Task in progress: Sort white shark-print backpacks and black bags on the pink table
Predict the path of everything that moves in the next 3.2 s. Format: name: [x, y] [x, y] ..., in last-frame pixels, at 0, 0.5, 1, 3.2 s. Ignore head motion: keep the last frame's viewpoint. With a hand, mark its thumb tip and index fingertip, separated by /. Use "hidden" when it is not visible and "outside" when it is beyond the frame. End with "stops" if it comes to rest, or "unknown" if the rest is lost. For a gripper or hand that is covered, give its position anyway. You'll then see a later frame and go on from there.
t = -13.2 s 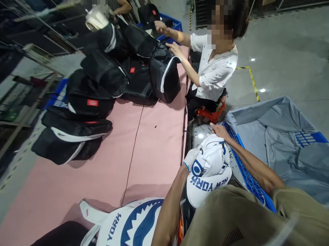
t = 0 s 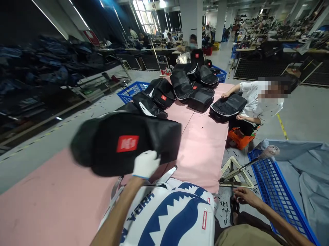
inside-out black backpack with red label: [129, 143] [187, 148] [245, 152] [284, 172]

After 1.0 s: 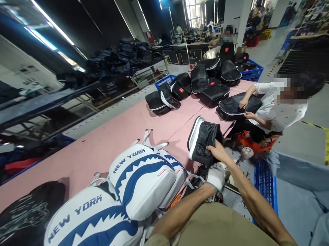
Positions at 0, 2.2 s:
inside-out black backpack with red label: [205, 142] [228, 171]
right hand: [208, 145]/[208, 142] [246, 174]/[242, 172]

